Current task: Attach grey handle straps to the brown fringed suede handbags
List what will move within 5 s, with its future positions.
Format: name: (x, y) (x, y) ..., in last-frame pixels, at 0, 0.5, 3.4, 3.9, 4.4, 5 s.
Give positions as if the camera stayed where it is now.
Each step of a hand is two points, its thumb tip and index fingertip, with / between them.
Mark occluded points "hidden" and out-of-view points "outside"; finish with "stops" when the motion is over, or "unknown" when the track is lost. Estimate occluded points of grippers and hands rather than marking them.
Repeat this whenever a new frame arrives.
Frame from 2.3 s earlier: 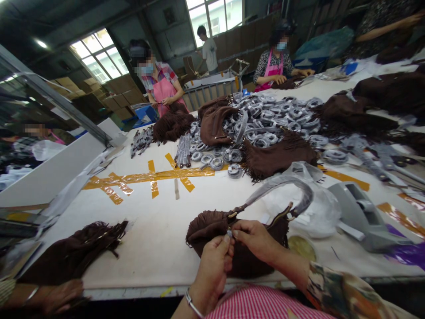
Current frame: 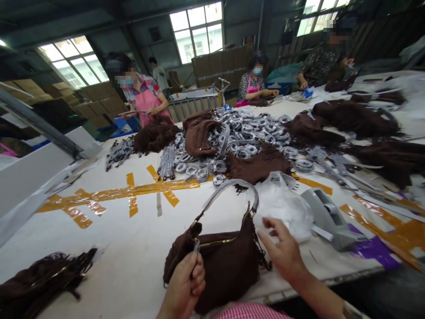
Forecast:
brown fringed handbag with grey handle: (222, 264) (204, 253) hidden hidden hidden hidden
brown fringed handbag with grey handle: (259, 166) (259, 166) hidden (247, 165) (219, 213) (221, 233)
left hand: (198, 253)/(201, 264) (163, 246)/(168, 253) unknown
right hand: (254, 233)/(256, 220) (217, 317)/outside unknown

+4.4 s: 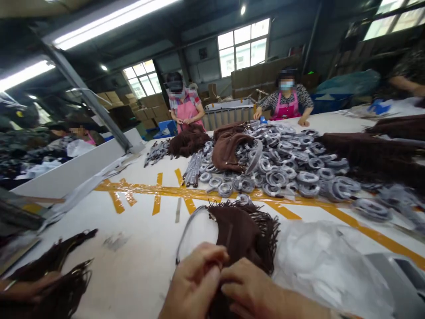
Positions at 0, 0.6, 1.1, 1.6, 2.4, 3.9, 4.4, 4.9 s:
brown fringed handbag with grey handle: (239, 241) (232, 268) (237, 266) (246, 264) (241, 297) hidden hidden (253, 290)
left hand: (196, 268)/(202, 253) (182, 266)/(181, 273) (192, 244)/(196, 236) (200, 251)/(208, 239) (224, 251)/(222, 229) unknown

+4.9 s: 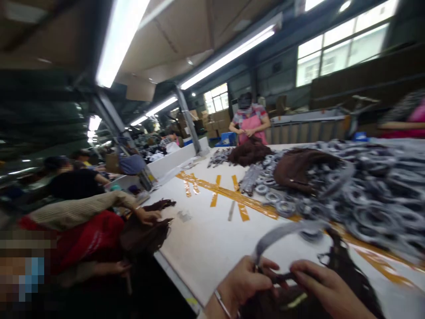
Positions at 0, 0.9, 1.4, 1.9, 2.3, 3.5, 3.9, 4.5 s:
brown fringed handbag with grey handle: (315, 297) (313, 302) (309, 294) (306, 287) outside hidden hidden outside
left hand: (281, 295)/(283, 275) (273, 266)/(275, 268) unknown
right hand: (296, 274)/(293, 280) (296, 261)/(290, 261) unknown

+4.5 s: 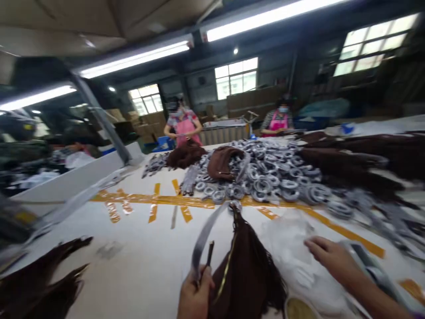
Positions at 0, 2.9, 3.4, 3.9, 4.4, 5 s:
brown fringed handbag with grey handle: (244, 275) hidden hidden hidden (236, 286) (235, 279)
small white wrapping sheet: hidden hidden hidden (280, 253) (222, 275) (220, 262)

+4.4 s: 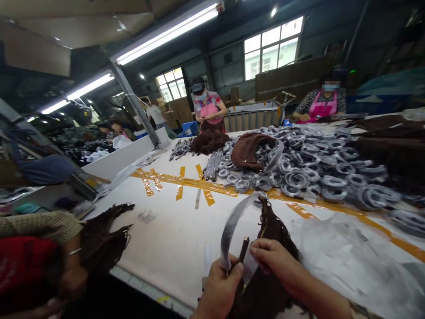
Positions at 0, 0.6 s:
brown fringed handbag with grey handle: (266, 279) (263, 270)
small white wrapping sheet: (250, 264) (246, 250)
left hand: (244, 263)/(244, 270) (238, 247)/(238, 257)

